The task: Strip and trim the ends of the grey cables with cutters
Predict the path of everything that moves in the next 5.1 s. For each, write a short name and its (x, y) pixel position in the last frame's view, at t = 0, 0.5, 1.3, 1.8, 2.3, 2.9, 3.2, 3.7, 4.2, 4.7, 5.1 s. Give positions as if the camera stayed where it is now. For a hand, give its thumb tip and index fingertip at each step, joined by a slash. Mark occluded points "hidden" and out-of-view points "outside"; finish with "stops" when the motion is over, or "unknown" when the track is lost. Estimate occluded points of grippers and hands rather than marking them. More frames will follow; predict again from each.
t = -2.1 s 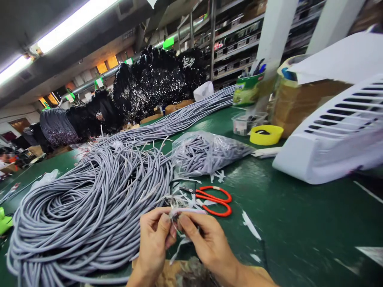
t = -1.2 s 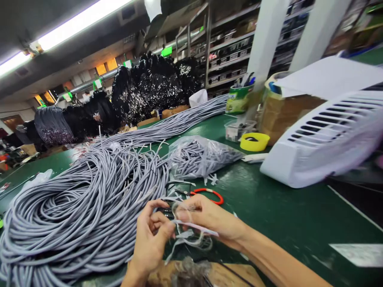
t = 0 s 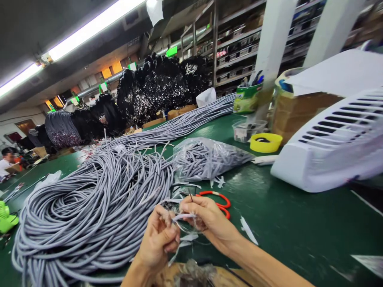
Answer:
grey cable: (173, 219) (176, 229) (159, 209) (165, 207) (159, 207) (161, 212) (166, 207) (134, 208) (172, 231) (176, 227) (168, 213)
left hand: (177, 227)/(165, 226) (177, 240)/(178, 221) (162, 216)/(164, 201) (171, 211)/(165, 194) (148, 200)/(155, 200) (134, 195)/(134, 193) (163, 207)/(159, 199) (134, 197)/(135, 203) (179, 227)/(185, 227) (176, 228)/(182, 220) (166, 218)/(172, 211)
right hand: (180, 205)/(184, 212) (181, 220)/(185, 225) (179, 190)/(188, 197) (169, 211)/(169, 198) (170, 218)/(172, 229) (174, 216)/(171, 227) (171, 212)/(168, 219) (183, 196)/(183, 204) (180, 201)/(178, 214) (173, 199)/(194, 218) (178, 202)/(189, 218)

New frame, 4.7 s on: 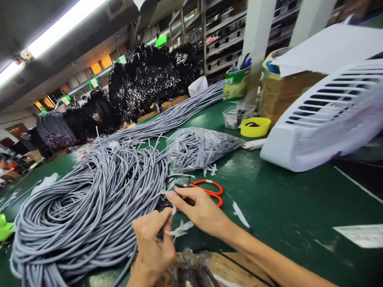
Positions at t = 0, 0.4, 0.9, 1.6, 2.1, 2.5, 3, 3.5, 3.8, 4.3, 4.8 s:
grey cable: (169, 221) (161, 208) (161, 207) (161, 214) (160, 208) (155, 207) (149, 204) (143, 194) (144, 197) (147, 203) (149, 204)
left hand: (170, 221)/(175, 213) (159, 213)/(165, 205) (161, 212)/(166, 209) (162, 211)/(170, 221) (156, 210)/(164, 209) (150, 203)/(159, 211) (145, 201)/(155, 204) (145, 196)/(146, 190) (148, 197)/(154, 212) (148, 198)/(150, 217) (147, 198)/(156, 212)
right hand: (164, 194)/(186, 210) (168, 196)/(181, 211) (168, 198)/(166, 207) (180, 201)/(172, 208) (170, 206)/(178, 217) (173, 207)/(179, 221) (167, 228)/(175, 238) (170, 231)/(172, 233) (174, 208)/(167, 211) (162, 207)/(160, 201) (164, 204)/(162, 201)

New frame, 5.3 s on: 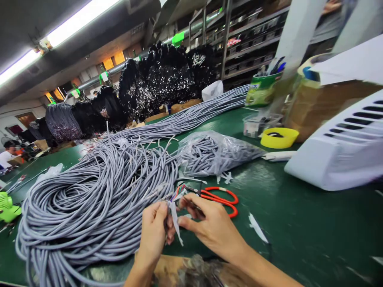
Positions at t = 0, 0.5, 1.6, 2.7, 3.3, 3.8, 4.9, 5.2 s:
small black snips: (194, 207) (211, 222) (197, 210) (196, 205) (198, 211) (197, 206) (196, 234) (196, 239)
grey cable: (168, 203) (164, 201) (174, 200) (170, 206) (166, 213) (172, 205) (151, 196) (160, 200)
left hand: (169, 200)/(169, 221) (162, 204)/(171, 205) (176, 202)/(180, 200) (172, 199)/(171, 210) (167, 202)/(169, 207) (175, 205)/(174, 212) (156, 195)/(153, 190) (163, 200)/(165, 199)
right hand: (174, 209)/(179, 209) (185, 216)/(192, 232) (178, 201)/(180, 216) (176, 199)/(180, 212) (175, 211)/(177, 215) (175, 208)/(182, 214) unknown

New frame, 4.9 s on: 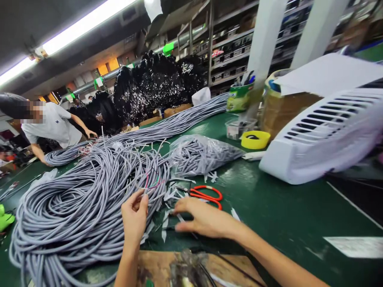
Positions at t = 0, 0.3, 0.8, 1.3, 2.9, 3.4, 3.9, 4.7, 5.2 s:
red-handled scissors: (202, 195) (196, 199) (187, 203) (184, 207) (204, 200) (212, 198) stops
grey cable: (144, 195) (152, 199) (150, 200) (160, 205) outside outside hidden hidden hidden
grey cable: hidden hidden hidden hidden hidden hidden hidden (92, 217) (98, 280)
left hand: (148, 194)/(146, 190) (155, 199)/(157, 197) (149, 200)/(158, 202) (158, 204)/(167, 204) outside outside outside (87, 216)/(94, 218) (102, 275)/outside

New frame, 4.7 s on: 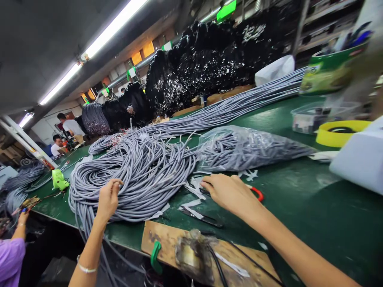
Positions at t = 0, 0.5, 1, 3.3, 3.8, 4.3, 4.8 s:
grey cable: (119, 185) (121, 221) (156, 240) (168, 187) (163, 191) (156, 189) (157, 191)
left hand: (115, 183)/(120, 186) (123, 218)/(124, 235) (155, 219)/(157, 233) (108, 204)/(109, 194) (160, 195)/(165, 197) (156, 188)/(161, 191) (156, 188)/(162, 191)
right hand: (202, 182)/(204, 187) (213, 189)/(188, 182) (186, 193)/(181, 189) (162, 179)/(171, 189) (160, 181)/(167, 192) (163, 187)/(165, 200) (163, 189)/(164, 201)

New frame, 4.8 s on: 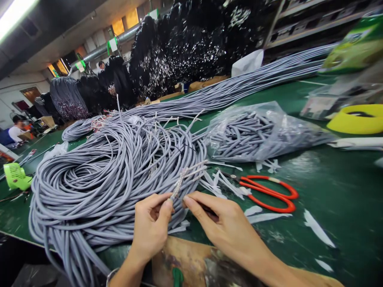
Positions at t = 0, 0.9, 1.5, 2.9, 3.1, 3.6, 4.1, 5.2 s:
grey cable: (173, 200) (173, 203) (184, 208) (178, 206) (167, 200) (167, 201) (169, 205) (172, 203)
left hand: (175, 199)/(179, 197) (170, 204)/(178, 203) (178, 212)/(186, 209) (173, 211)/(180, 207) (165, 204)/(171, 203) (168, 204)/(171, 204) (169, 203)/(174, 202) (169, 206)/(174, 208)
right hand: (185, 198)/(184, 214) (195, 204)/(189, 206) (185, 195)/(186, 201) (186, 201)/(185, 215) (180, 238)/(179, 250) (182, 198)/(180, 211) (179, 213)/(175, 228) (185, 201)/(183, 209)

